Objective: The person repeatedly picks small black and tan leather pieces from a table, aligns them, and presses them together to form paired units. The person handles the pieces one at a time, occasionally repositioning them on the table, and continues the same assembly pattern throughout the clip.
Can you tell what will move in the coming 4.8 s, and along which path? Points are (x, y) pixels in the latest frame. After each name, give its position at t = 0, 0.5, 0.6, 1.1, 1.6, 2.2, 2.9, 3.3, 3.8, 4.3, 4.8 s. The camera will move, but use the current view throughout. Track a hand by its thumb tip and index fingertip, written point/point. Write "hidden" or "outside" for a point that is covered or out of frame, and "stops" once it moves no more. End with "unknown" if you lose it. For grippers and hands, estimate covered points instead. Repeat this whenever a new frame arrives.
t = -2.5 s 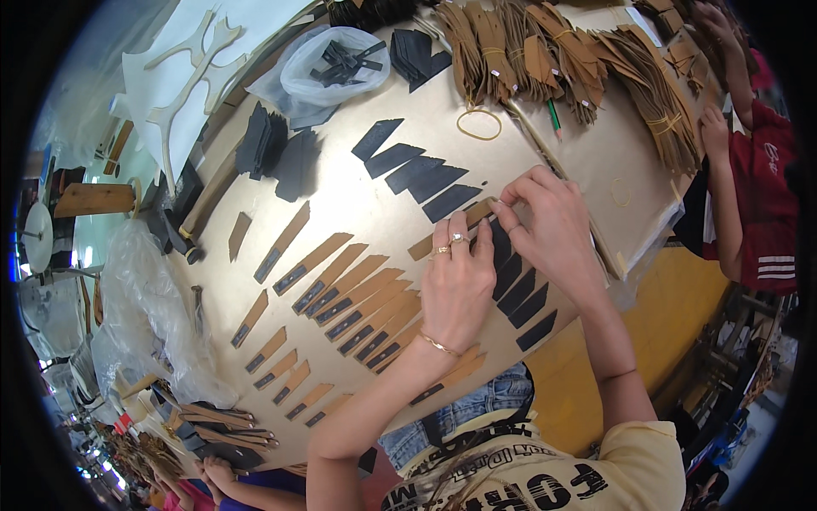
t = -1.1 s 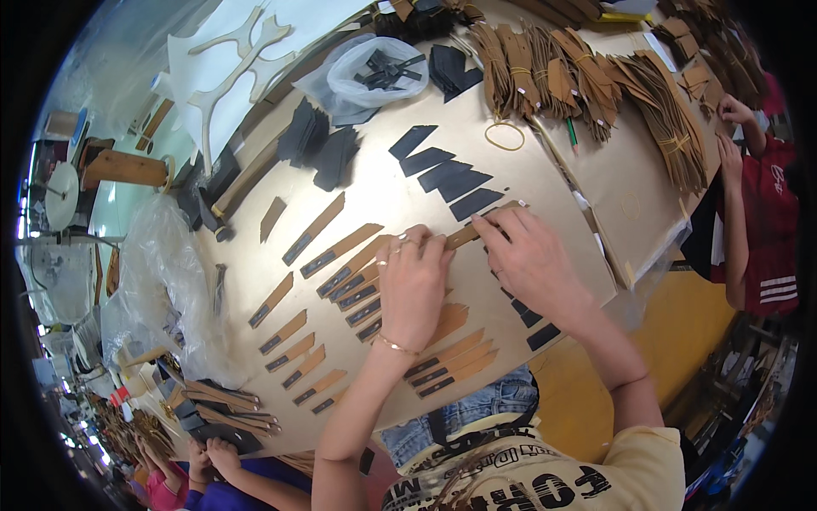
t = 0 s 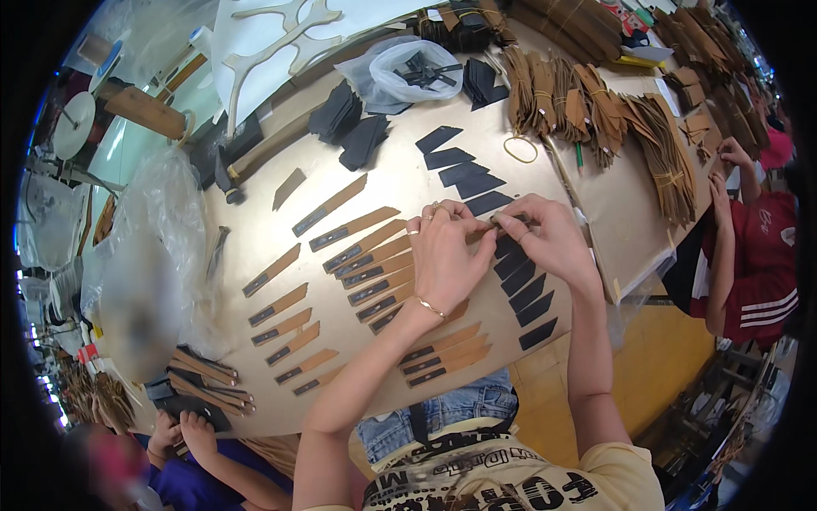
tan leather strip: (492, 226) (494, 222) (501, 221) (522, 207) (514, 213) (504, 218) (500, 217) (503, 217) (476, 233) (487, 222) (308, 271)
small white paper slip: hidden hidden hidden hidden hidden hidden (477, 230) (484, 230) (486, 215) (492, 229) (318, 272)
left hand: (490, 236)/(483, 232) (479, 236)/(470, 222) (459, 240)/(450, 228) (192, 249)/(184, 257) (170, 261)/(172, 257) (141, 260)/(137, 262) (474, 218)/(465, 216) (479, 218)/(469, 220) (484, 204)/(470, 204) (412, 341)/(409, 329) (220, 369)/(214, 363)
right hand: (504, 216)/(506, 215) (512, 210)/(517, 213) (511, 205)/(513, 210) (524, 193)/(530, 196) (519, 194)/(527, 206) (501, 209)/(505, 214) (497, 206)/(508, 211) (497, 207)/(505, 215) (479, 253)/(496, 236) (504, 214)/(512, 195) (349, 245)/(364, 225)

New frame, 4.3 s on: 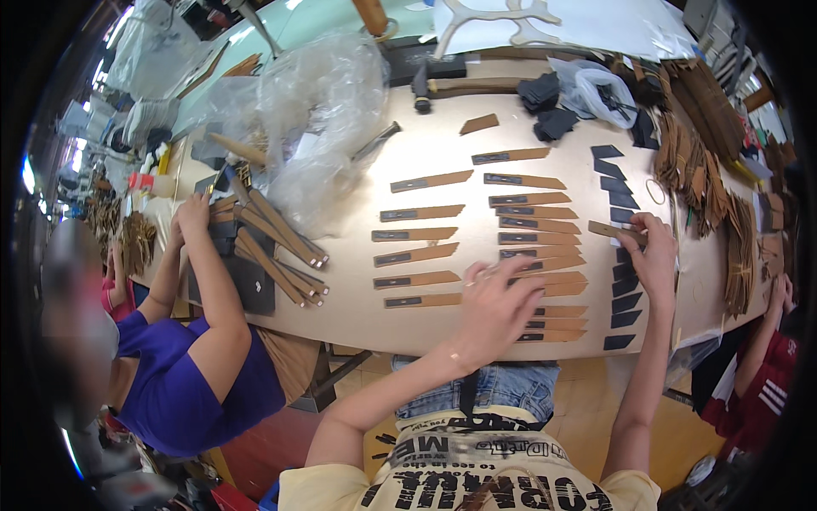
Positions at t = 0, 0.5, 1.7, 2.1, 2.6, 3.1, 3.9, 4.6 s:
tan leather strip: (615, 233) (506, 184) (417, 151) stops
tan leather strip: (551, 336) (551, 336) (551, 336) (549, 335) (554, 363) (552, 375) (590, 355) (628, 265)
small white paper slip: (617, 240) (512, 189) (415, 161) stops
small white paper slip: hidden hidden (335, 185) (498, 340) (528, 344) (534, 362) (561, 338) (585, 255)
left hand: (534, 296)/(540, 282) (326, 241)/(322, 232) (340, 193)/(347, 171) (504, 359)/(522, 343) (535, 374)/(537, 368) (533, 390)/(551, 380) (573, 363)/(576, 351) (594, 274)/(606, 263)
right hand: (624, 236)/(635, 224) (536, 186)/(550, 179) (601, 281)/(607, 274) (561, 350)/(565, 340) (574, 361)/(575, 348) (562, 380)/(567, 378) (602, 355)/(631, 318) (633, 273)/(651, 244)

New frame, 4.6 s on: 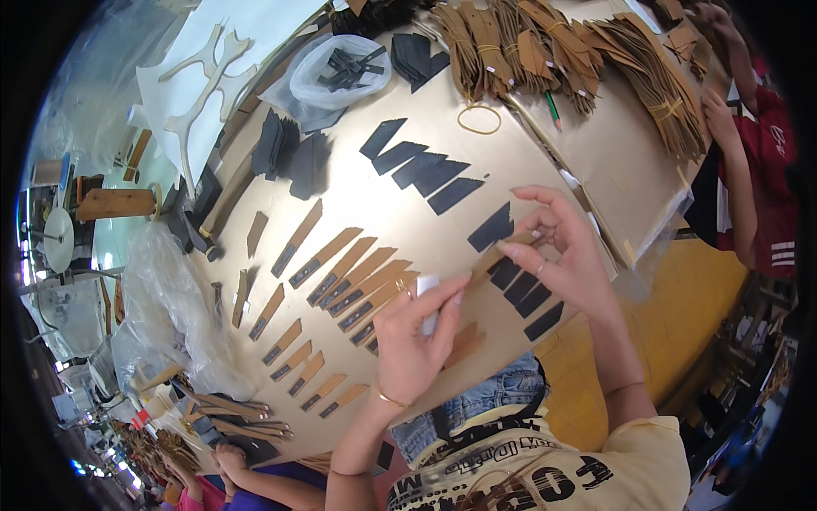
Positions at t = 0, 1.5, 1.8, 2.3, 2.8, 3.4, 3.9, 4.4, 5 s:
tan leather strip: (488, 261) (446, 201) (445, 200) (445, 203) (446, 203) (444, 214) (451, 200) stops
small white paper slip: (428, 287) (401, 230) (398, 228) (397, 232) (400, 235) (429, 238) (427, 238) (426, 238) (402, 231)
left hand: (453, 298)/(460, 275) (418, 249)/(432, 217) (417, 251)/(430, 213) (417, 255)/(428, 213) (416, 252)/(431, 214) (427, 266)/(429, 216) (424, 262)/(428, 217) (424, 262)/(427, 218) (428, 232)/(429, 218)
right hand: (507, 252)/(513, 196) (475, 193)/(489, 154) (474, 193)/(487, 156) (477, 198)/(488, 171) (476, 198)/(489, 173) (455, 244)/(438, 223) (487, 191)/(506, 157) (487, 188)/(504, 160) (464, 244)/(445, 213)

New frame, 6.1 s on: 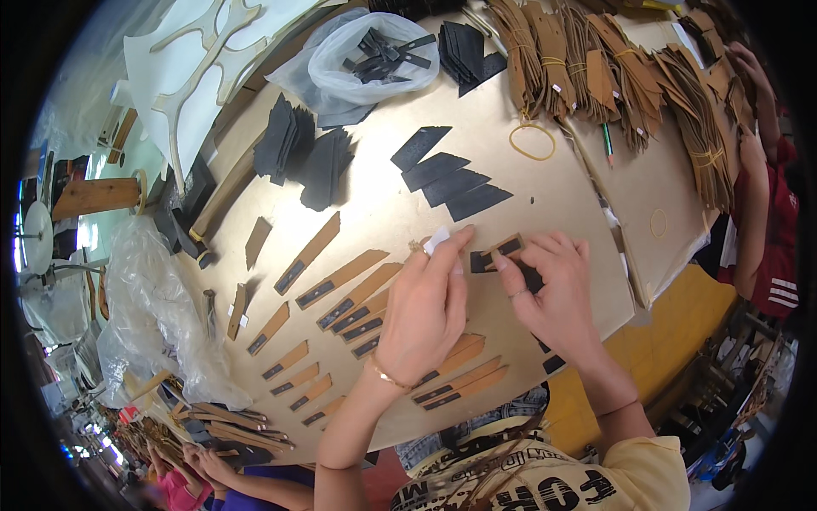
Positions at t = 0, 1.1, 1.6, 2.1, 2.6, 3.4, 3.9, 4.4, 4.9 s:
tan leather strip: (499, 254) (478, 262) (488, 244) (279, 325) hidden hidden hidden (235, 308) (235, 308)
small white paper slip: (437, 240) (471, 247) (485, 248) (267, 323) hidden hidden hidden (239, 328) (239, 328)
bunch of white paper slips: hidden hidden hidden hidden hidden hidden (155, 307) (294, 185) (284, 207)
left hand: (455, 272)/(466, 235) (469, 268)/(449, 201) (450, 337)/(438, 318) outside outside outside unknown
right hand: (503, 266)/(514, 268) (482, 293)/(488, 261) (495, 255)/(506, 220) (288, 346)/(281, 307) (189, 317)/(185, 308) (199, 303)/(195, 298) (153, 323)/(166, 299) (286, 188)/(306, 176) (368, 322)/(355, 300)

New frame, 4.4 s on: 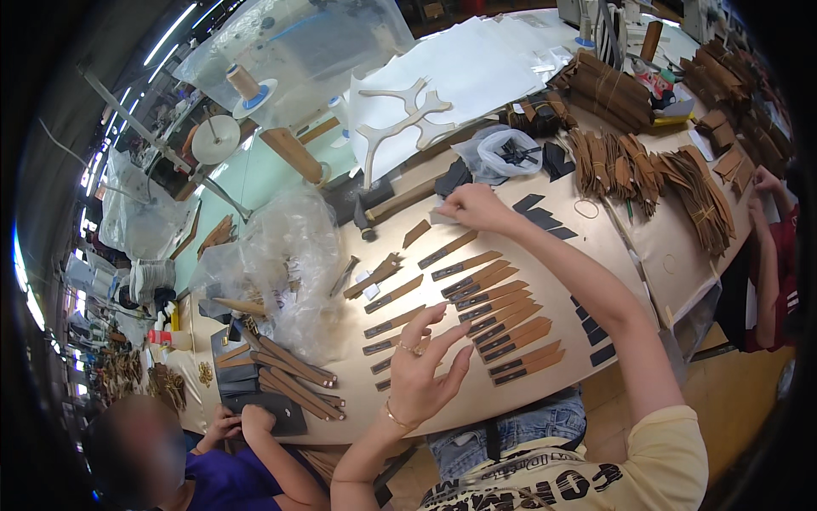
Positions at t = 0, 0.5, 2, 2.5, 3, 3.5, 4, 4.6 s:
tan leather strip: (525, 359) (525, 359) (535, 337) (551, 306) (553, 285) (552, 275) stops
black leather piece: (560, 233) (560, 233) (578, 283) (555, 265) stops
small white paper slip: hidden (486, 277) hidden (510, 308) (504, 298) hidden hidden hidden
left hand: (470, 350)/(467, 323) (476, 318)/(455, 285) (529, 348)/(531, 335) (545, 313)/(544, 293) (532, 292)/(532, 286) (526, 291)/(533, 278) (523, 292)/(533, 275) (522, 297)/(534, 275)
right hand: (441, 213)/(452, 214) (492, 266)/(485, 260) (577, 297)/(575, 278) (572, 290)/(562, 271) (567, 276)/(568, 256) (565, 269)/(571, 243) (564, 270)/(574, 245) (564, 271)/(575, 249)

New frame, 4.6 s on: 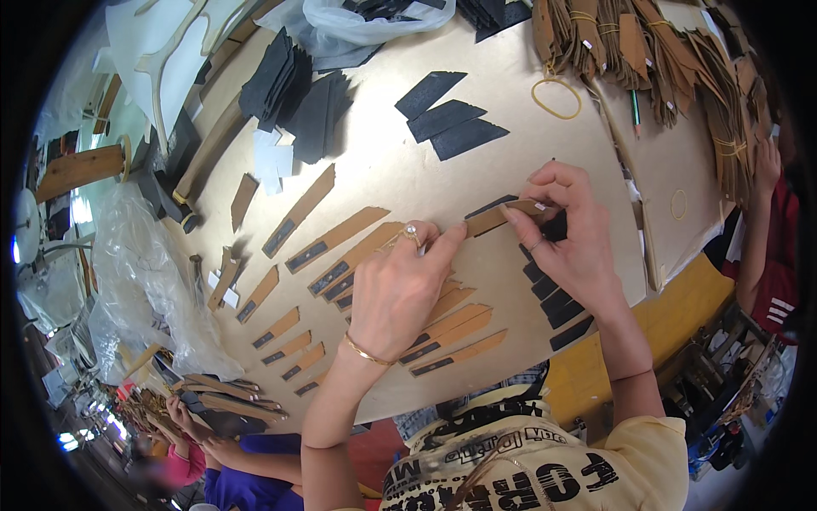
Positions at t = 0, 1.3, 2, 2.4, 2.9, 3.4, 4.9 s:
tan leather strip: (489, 220) (493, 216) (488, 216) (512, 212) (514, 208) (508, 210) (487, 211)
small white paper slip: hidden hidden hidden hidden hidden (446, 235) (488, 214)
left hand: (440, 262)/(457, 224) (437, 263)/(466, 221) (466, 228)/(461, 206) (479, 229)/(466, 216) (468, 223)/(465, 206) (431, 217)/(413, 150) (386, 373)/(382, 362)
right hand: (513, 214)/(534, 179) (524, 203)/(544, 170) (485, 247)/(479, 212) (510, 213)/(515, 190) (516, 209)/(529, 177) (513, 208)/(526, 175) (517, 211)/(527, 169)

